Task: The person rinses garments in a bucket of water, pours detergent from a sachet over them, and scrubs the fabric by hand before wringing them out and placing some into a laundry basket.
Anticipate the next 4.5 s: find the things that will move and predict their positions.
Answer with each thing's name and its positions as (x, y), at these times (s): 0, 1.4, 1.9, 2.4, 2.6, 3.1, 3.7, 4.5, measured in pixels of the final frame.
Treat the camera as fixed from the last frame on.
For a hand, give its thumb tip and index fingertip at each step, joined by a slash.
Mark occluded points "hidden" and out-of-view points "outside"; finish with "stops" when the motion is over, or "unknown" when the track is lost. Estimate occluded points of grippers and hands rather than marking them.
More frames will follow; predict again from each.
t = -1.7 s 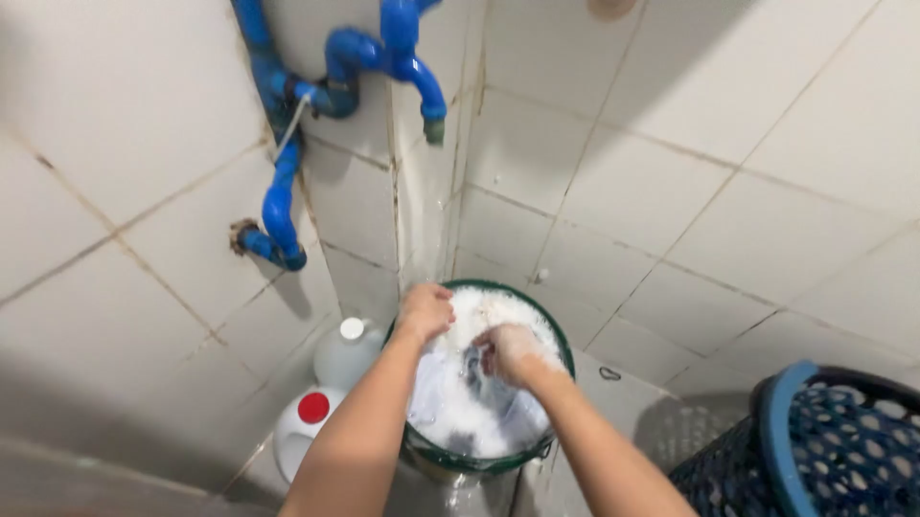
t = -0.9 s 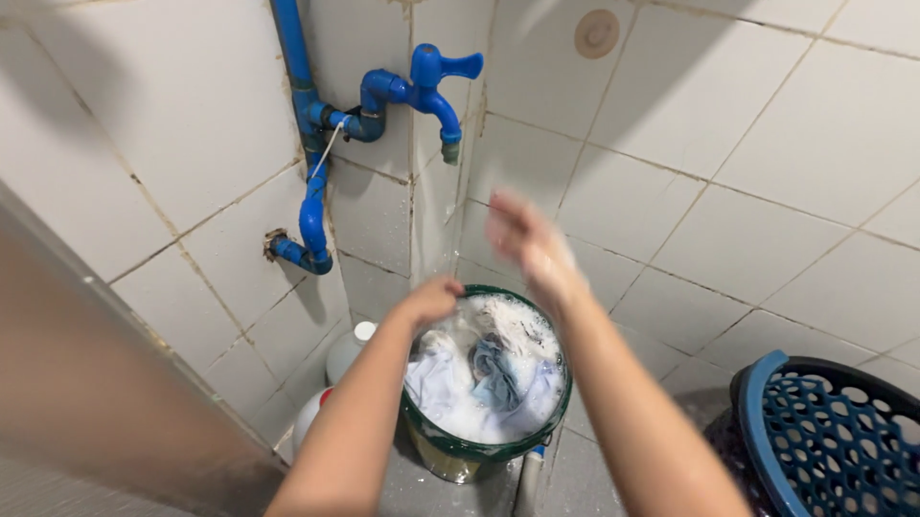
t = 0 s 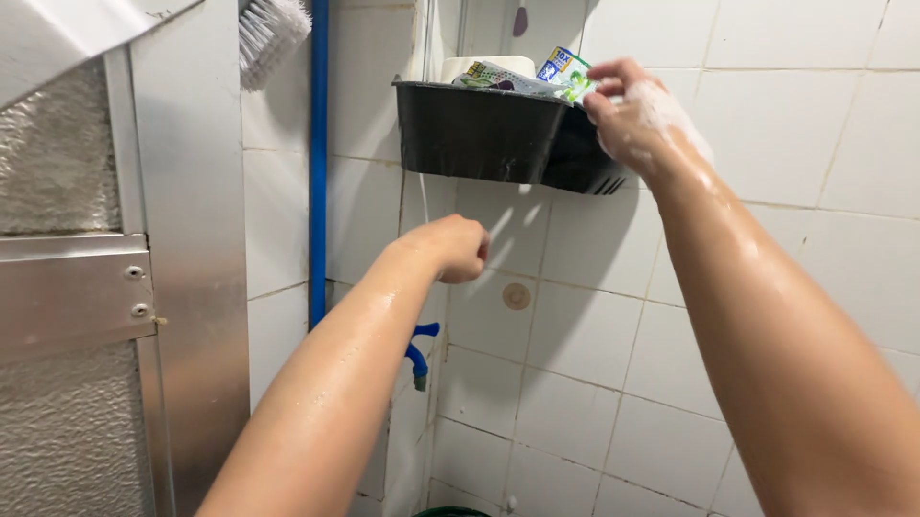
green and white detergent sachet: (574, 82) hidden (657, 416) outside outside (518, 462) (502, 456) (501, 437)
left hand: (466, 268)/(477, 267) (508, 311)/(512, 304) (568, 409)/(585, 432) outside outside outside stops
right hand: (589, 103)/(589, 85) (652, 154)/(660, 142) (667, 397)/(688, 364) outside (569, 507)/(559, 503) (531, 453)/(548, 457) (514, 443)/(534, 439) (511, 430)/(527, 425)

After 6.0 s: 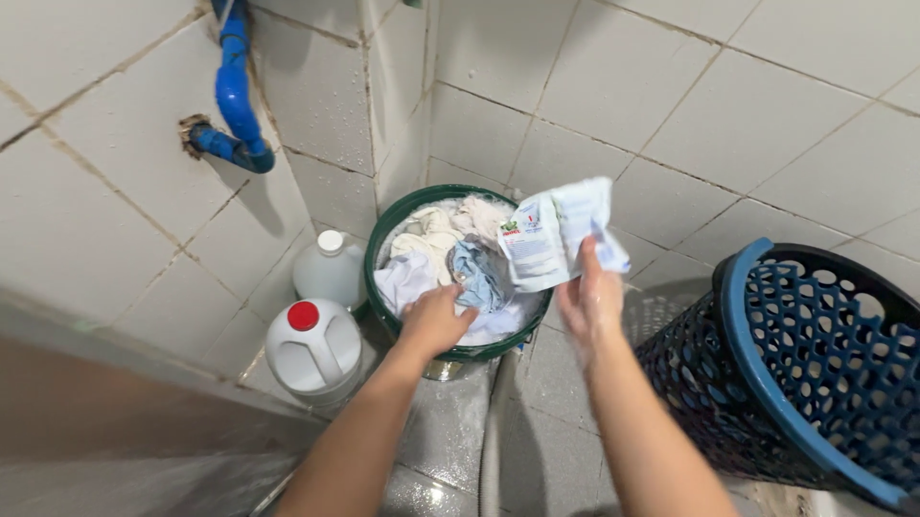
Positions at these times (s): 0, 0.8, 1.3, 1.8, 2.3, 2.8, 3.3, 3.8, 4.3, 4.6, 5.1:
green and white detergent sachet: (558, 234) (608, 294) (584, 294) (589, 280) stops
green bucket of laundry: (457, 276) (457, 276) (457, 276) (457, 276) (455, 302) (521, 402) (531, 377) stops
light blue garment: (473, 277) (471, 267) (471, 274) (471, 281) (485, 301) (485, 301) (521, 327) (558, 354) (541, 367) (592, 345) (609, 353)
gray garment: hidden hidden hidden hidden hidden hidden hidden hidden hidden (500, 361) (477, 340)
left hand: (479, 318)/(465, 293) (502, 296)/(500, 248) (483, 350)/(487, 333) (459, 279)/(474, 268) (443, 369)/(446, 344) (502, 406)/(514, 400) (498, 400)/(528, 368) (514, 361)/(528, 340) (530, 341)/(550, 346) (502, 331)/(503, 323) (568, 367)/(574, 334)
right hand: (587, 238)/(585, 226) (606, 305)/(610, 301) (589, 306)/(591, 306) (499, 312)/(500, 306) (484, 403)/(497, 388) outside (543, 400)/(547, 373) (564, 360)/(568, 356) (503, 363)/(518, 369) (638, 341)/(623, 342) (644, 349)/(630, 314)

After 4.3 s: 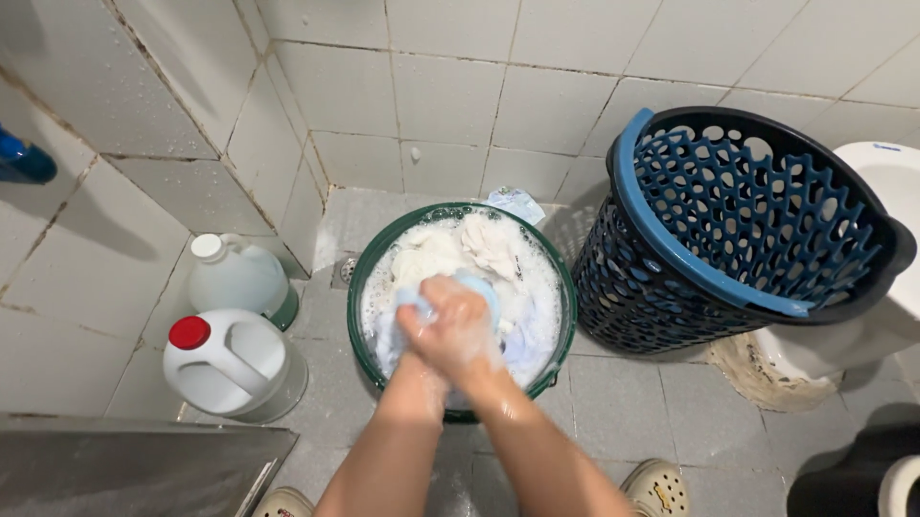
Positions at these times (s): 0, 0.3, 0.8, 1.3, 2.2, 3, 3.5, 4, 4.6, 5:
light blue garment: (467, 299) (510, 260) (520, 260) (471, 308) (464, 315) (459, 291) (444, 313) (471, 310) (478, 296) (482, 288)
gray garment: hidden (426, 306) (397, 295) stops
left hand: (453, 278)/(475, 276) (409, 272)/(414, 265) (484, 287)/(484, 253) (454, 267)/(466, 278) (449, 295)/(449, 290) (440, 266)/(457, 266) (433, 264)/(446, 257) (465, 261)/(480, 259) (494, 325)/(498, 308) (487, 343)/(489, 342)
right hand: (410, 302)/(429, 303) (552, 241)/(541, 249) (546, 242)/(526, 213) (515, 274)/(496, 262) (478, 295)/(496, 291) (479, 278)/(477, 278) (435, 296)/(432, 304) (474, 254)/(475, 250) (653, 302)/(641, 296) (639, 300)/(634, 294)

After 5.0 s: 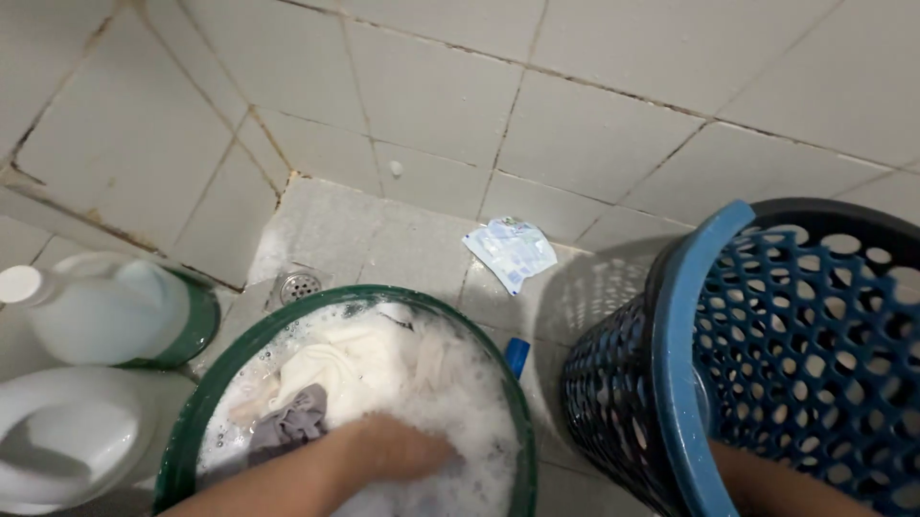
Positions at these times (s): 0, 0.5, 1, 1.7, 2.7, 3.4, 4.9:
light blue garment: outside (400, 465) outside outside (362, 395) (209, 496) (209, 496)
olive green underwear: hidden (802, 345) (496, 420) (496, 420) (496, 420) (402, 476) (326, 474)
left hand: (422, 464)/(429, 454) (412, 402)/(435, 391) outside/(162, 396) (331, 414)/(364, 396) (347, 371)/(356, 360) (283, 444)/(305, 383) (340, 424)/(359, 415)
right hand: (645, 416)/(640, 401) outside outside/(339, 463) (297, 448)/(310, 443) (382, 427)/(399, 398) outside/(380, 505) (258, 492)/(286, 492)

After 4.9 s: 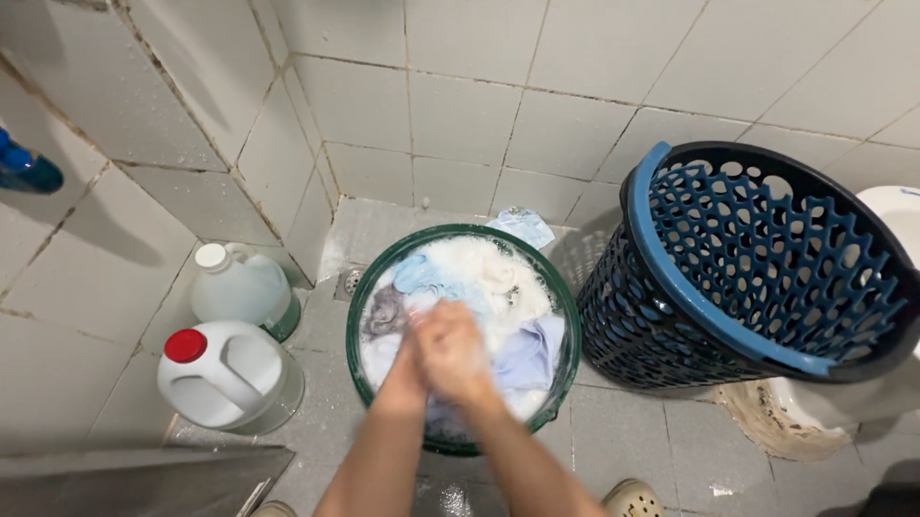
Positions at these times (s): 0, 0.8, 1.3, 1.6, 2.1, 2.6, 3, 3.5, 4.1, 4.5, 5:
olive green underwear: (438, 337) (442, 329) (425, 328) (454, 335) (449, 317) (489, 339) (443, 322) (471, 314) (464, 332) (501, 326) (462, 319)
left hand: (440, 311)/(450, 306) (423, 336)/(417, 313) (422, 281)/(436, 287) (442, 284)/(460, 294) (419, 270)/(416, 278) (445, 297)/(464, 300) (436, 282)/(427, 290) (392, 323)/(403, 306) (463, 338)/(451, 321) (458, 308)/(467, 309) (446, 319)/(463, 334)
right hand: (417, 316)/(426, 329) (450, 326)/(473, 332) (428, 295)/(427, 295) (451, 262)/(455, 265) (485, 342)/(501, 329) (403, 315)/(423, 325) (457, 323)/(470, 309) (580, 269)/(560, 277) (474, 320)/(471, 307) (517, 270)/(519, 285) (436, 295)/(450, 301)

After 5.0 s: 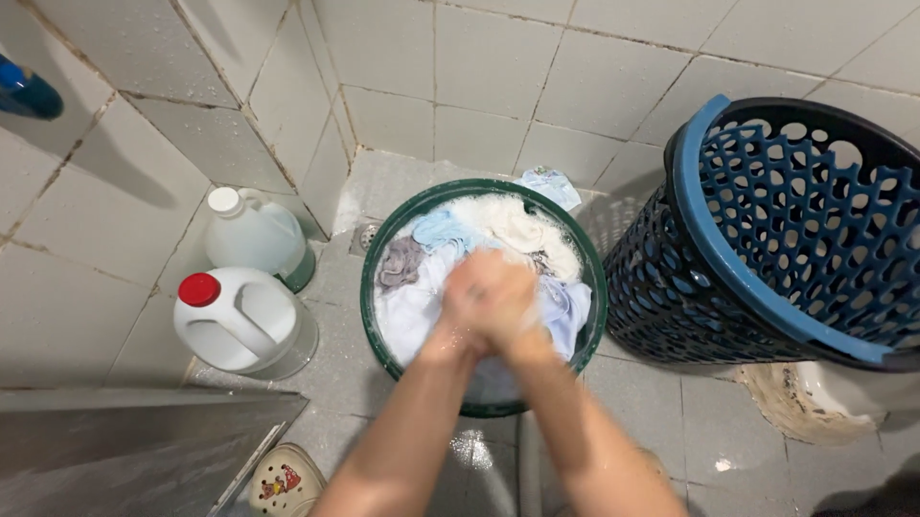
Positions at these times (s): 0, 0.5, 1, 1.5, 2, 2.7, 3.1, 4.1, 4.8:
olive green underwear: (486, 299) (480, 308) (475, 315) (491, 308) (494, 319) (473, 322) (487, 321) (484, 321) (435, 336)
left hand: (470, 299)/(487, 315) (441, 271)/(441, 257) (424, 281)/(448, 278) (455, 270)/(471, 277) (485, 287)/(500, 303) (470, 278)/(489, 276) (474, 267)/(487, 277) (450, 309)/(447, 308) (455, 271)/(459, 292)
right hand: (462, 272)/(476, 279) (535, 262)/(525, 268) (537, 260)/(519, 258) (575, 239)/(550, 266) (474, 252)/(479, 257) (432, 312)/(440, 315) (495, 256)/(511, 266) (507, 316)/(524, 309) (466, 272)/(471, 281)

